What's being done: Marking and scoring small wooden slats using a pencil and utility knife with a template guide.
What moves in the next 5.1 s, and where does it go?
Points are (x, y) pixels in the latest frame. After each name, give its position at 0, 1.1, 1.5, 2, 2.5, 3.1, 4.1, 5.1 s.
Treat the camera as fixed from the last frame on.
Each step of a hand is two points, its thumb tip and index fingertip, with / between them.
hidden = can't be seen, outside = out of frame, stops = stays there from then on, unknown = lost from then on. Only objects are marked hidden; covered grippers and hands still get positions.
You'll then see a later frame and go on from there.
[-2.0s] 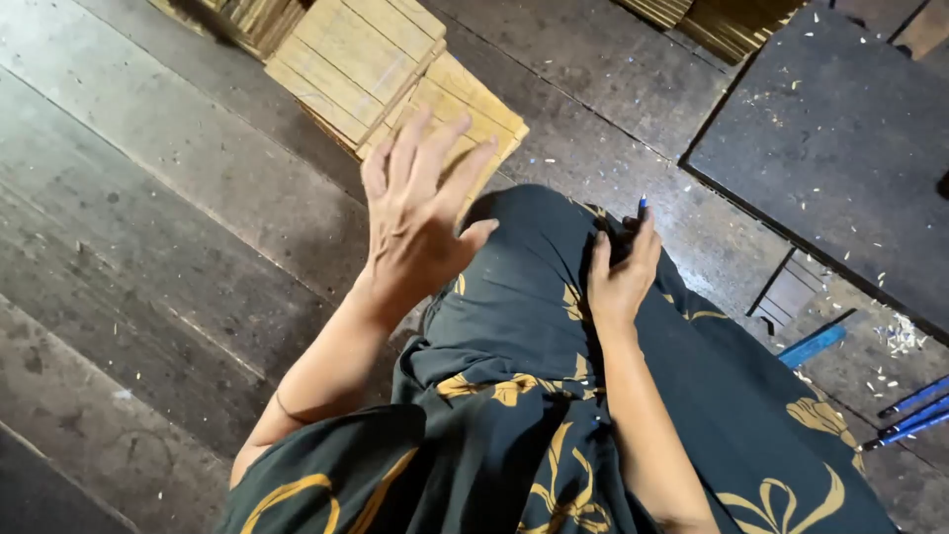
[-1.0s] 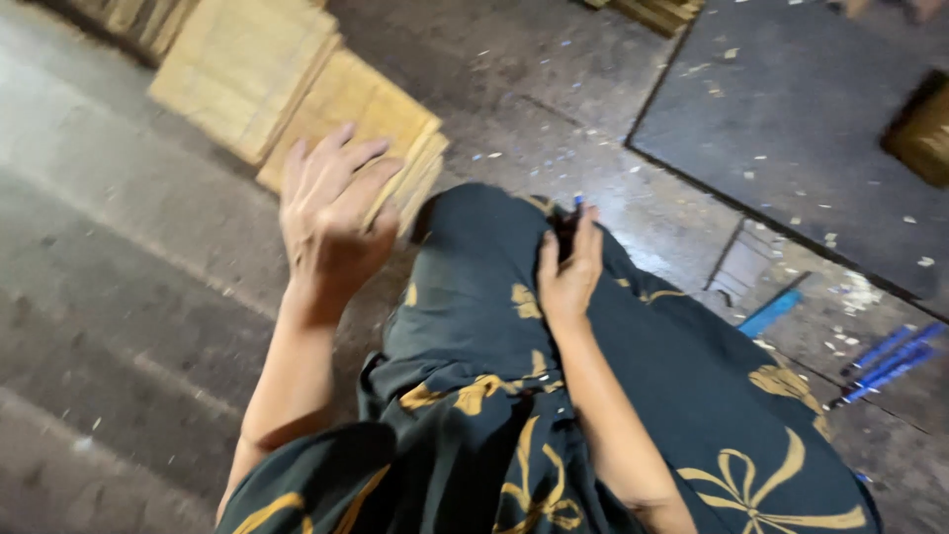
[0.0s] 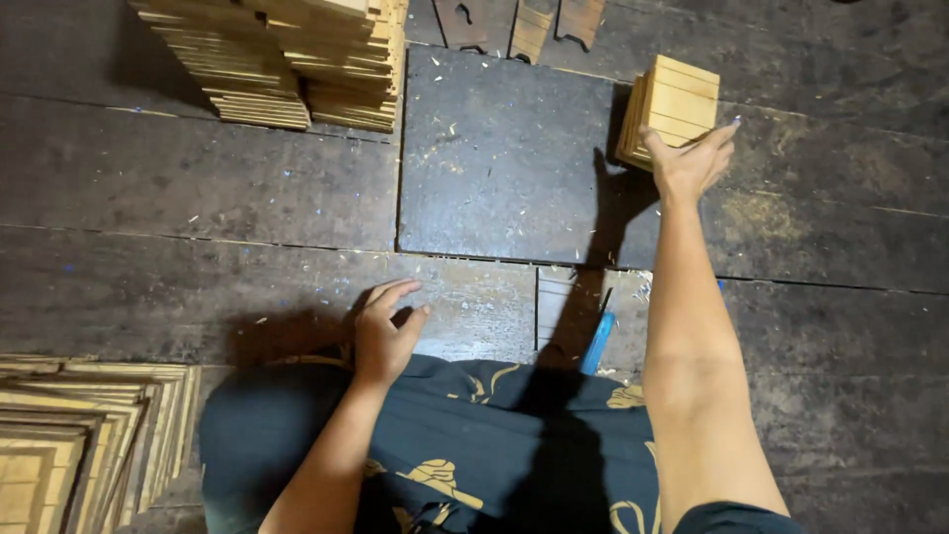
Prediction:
short blue pencil: (734, 125) (502, 314) (501, 307) (582, 309) (493, 301) (488, 306) (504, 299) hidden
gray notched template: (560, 307) (560, 307) (560, 307) (558, 296) (460, 292) stops
lined wooden slat: (684, 102) (451, 312) (447, 307) (444, 308) (439, 307) (439, 308) (443, 306) (451, 303)
left hand: (425, 308)/(420, 284) (440, 318)/(429, 282) (444, 350)/(438, 280) (445, 348)/(431, 282) (429, 340)/(429, 280) (442, 351)/(436, 284) (457, 339)/(456, 298) (457, 333)/(458, 296)
right hand: (644, 134)/(737, 124) (449, 355)/(506, 312) (466, 340)/(504, 304) (537, 328)/(580, 311) (445, 323)/(489, 297) (470, 335)/(491, 304) (511, 308)/(513, 294) (490, 368)/(479, 363)

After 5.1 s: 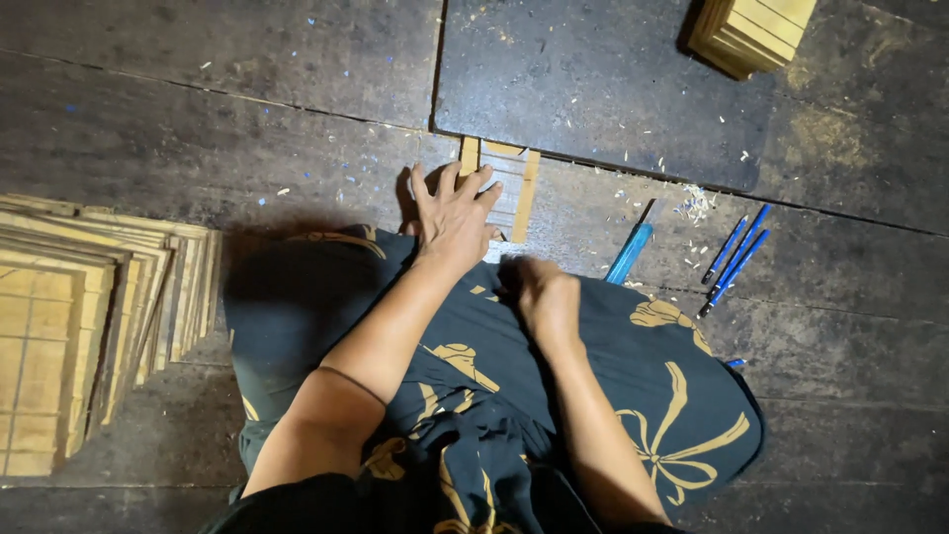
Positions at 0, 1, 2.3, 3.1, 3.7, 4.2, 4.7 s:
gray notched template: (503, 190) (502, 182) (514, 176) (506, 189) (516, 176) (503, 194) (503, 189)
lined wooden slat: (498, 190) (496, 184) (517, 193) (499, 188) (519, 192) (498, 193) (497, 189)
left hand: (491, 230)/(495, 191) (493, 231)/(498, 191) (484, 129)/(553, 65) (491, 162)/(556, 49) (477, 137)/(549, 52) (482, 140)/(566, 56) (489, 176)/(472, 67)
right hand: (523, 269)/(511, 264) (547, 179)/(537, 162) (471, 199)/(469, 202) (475, 267)/(478, 234) (469, 184)/(464, 185) (471, 271)/(478, 231) (542, 199)/(540, 203)

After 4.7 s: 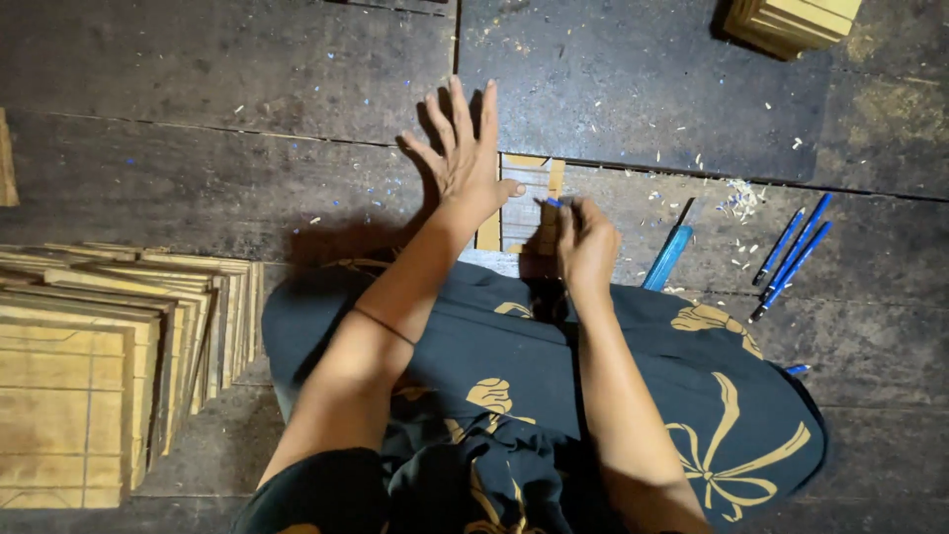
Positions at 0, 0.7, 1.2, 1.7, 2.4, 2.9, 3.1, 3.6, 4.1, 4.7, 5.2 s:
short blue pencil: (553, 203) hidden hidden hidden hidden (514, 254) (514, 256) (516, 262) (517, 253) hidden hidden
gray notched template: (525, 205) (507, 203) (506, 208) (514, 203) (512, 207) (521, 207) (522, 207) (523, 207) (523, 206) (526, 206) (537, 192)
lined wooden slat: (520, 203) (507, 207) (509, 212) (521, 208) (524, 206) (525, 204) (525, 205) (521, 202) (520, 204) (523, 204) (541, 209)
left hand: (513, 190)/(487, 84) (506, 189)/(475, 82) (492, 191)/(482, 81) (511, 189)/(478, 82) (513, 192)/(479, 87) (512, 190)/(478, 89) (514, 190)/(479, 91) (517, 189)/(480, 92) (515, 192)/(484, 93) (507, 165)/(539, 52) (491, 140)/(553, 48)
right hand: (568, 210)/(566, 215) (520, 163)/(516, 157) (536, 174)/(533, 177) (556, 174)/(541, 165) (564, 196)/(557, 188) (528, 270)/(527, 250) (527, 271)/(522, 250) (525, 274)/(521, 257) (528, 267)/(521, 248) (526, 264)/(523, 231) (495, 199)/(491, 192)

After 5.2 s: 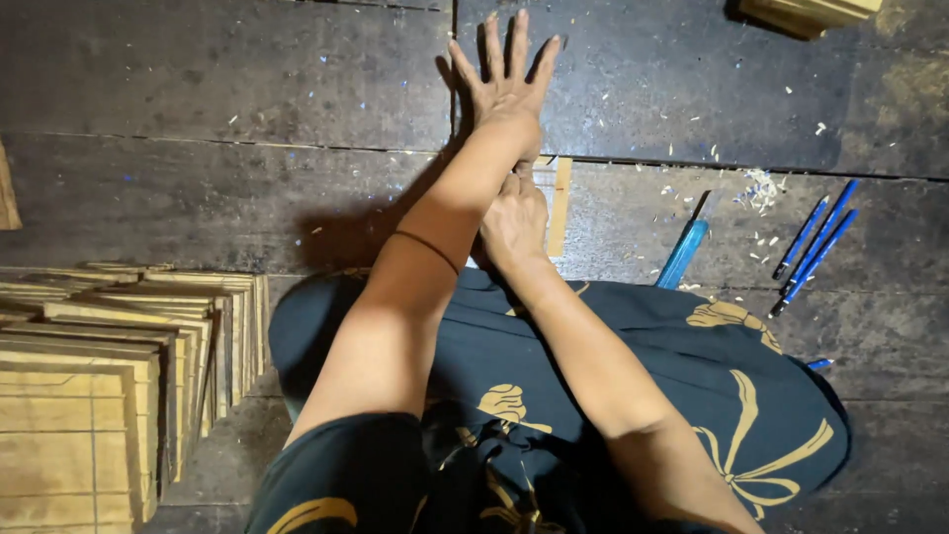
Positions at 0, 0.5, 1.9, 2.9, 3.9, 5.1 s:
short blue pencil: hidden (569, 178) (671, 226) (756, 167) hidden (573, 218)
gray notched template: (543, 193) (527, 204) (622, 220) (620, 237) stops
lined wooden slat: (547, 205) (521, 193) (140, 386) (100, 416) stops
lined wooden slat: outside outside outside outside outside (513, 216)
left hand: (492, 139)/(555, 38) (516, 174)/(510, 57) outside (392, 392)/(401, 376) (486, 240)/(487, 204) (497, 273)/(479, 186)
right hand: (499, 199)/(495, 192) (497, 226)/(561, 178) (601, 229)/(672, 221) (665, 175)/(750, 163) (813, 35)/(837, 59) (521, 259)/(566, 213)

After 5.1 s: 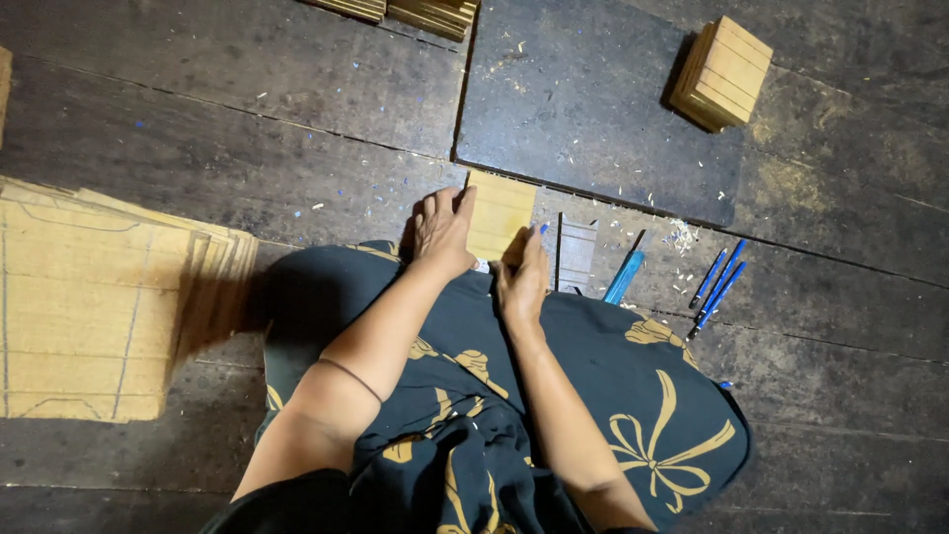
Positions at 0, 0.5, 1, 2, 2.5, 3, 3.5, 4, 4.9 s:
short blue pencil: (543, 230) (612, 255) (559, 238) (529, 227) (531, 224) (543, 231) (526, 232) (535, 249) (639, 288)
gray notched template: (575, 257) (574, 249) (531, 231) (500, 213) stops
blue utility knife: (624, 274) (624, 274) (624, 274) (624, 274) (624, 274) (624, 274) (624, 274) (637, 264) (668, 302)
left hand: (477, 265)/(471, 189) (474, 261)/(480, 196) (478, 228)/(473, 184) (486, 258)/(488, 199) (487, 254)/(487, 198) (490, 256)/(496, 206) (530, 239)/(526, 256) (538, 261)/(544, 245) (642, 294)/(645, 277)
right hand: (494, 263)/(538, 224) (551, 274)/(607, 250) (509, 257)/(557, 236) (496, 253)/(527, 224) (495, 251)/(529, 223) (549, 246)/(547, 241) (537, 250)/(538, 238) (609, 272)/(658, 263) (681, 305)/(671, 271)

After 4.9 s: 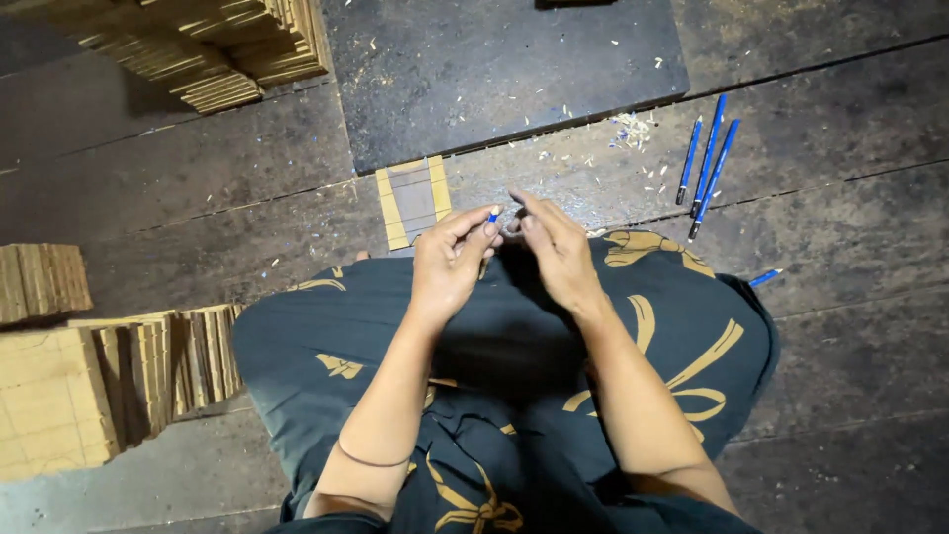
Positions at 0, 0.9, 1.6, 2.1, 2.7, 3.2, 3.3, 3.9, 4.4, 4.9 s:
short blue pencil: (491, 221) (491, 224) (495, 229) (494, 231) (495, 222) (451, 220) (468, 223) (483, 225) (466, 226) (484, 226)
blue utility knife: (522, 223) (524, 246) (533, 240) (536, 239) (526, 237) (505, 222) (500, 218) (495, 234) (508, 213) (492, 233)
left hand: (492, 226)/(496, 207) (482, 238)/(496, 228) (485, 245)/(497, 223) (482, 244)/(493, 223) (485, 235)/(495, 217) (447, 232)/(454, 213) (465, 234)/(470, 218) (483, 240)/(488, 224) (460, 231)/(468, 216) (479, 237)/(489, 234)
right hand: (531, 220)/(512, 190) (496, 241)/(487, 208) (504, 244)/(492, 215) (503, 244)/(491, 217) (497, 235)/(489, 208) (532, 193)/(523, 174) (492, 226)/(484, 196) (481, 238)/(471, 206) (496, 217)/(489, 184) (475, 237)/(465, 207)

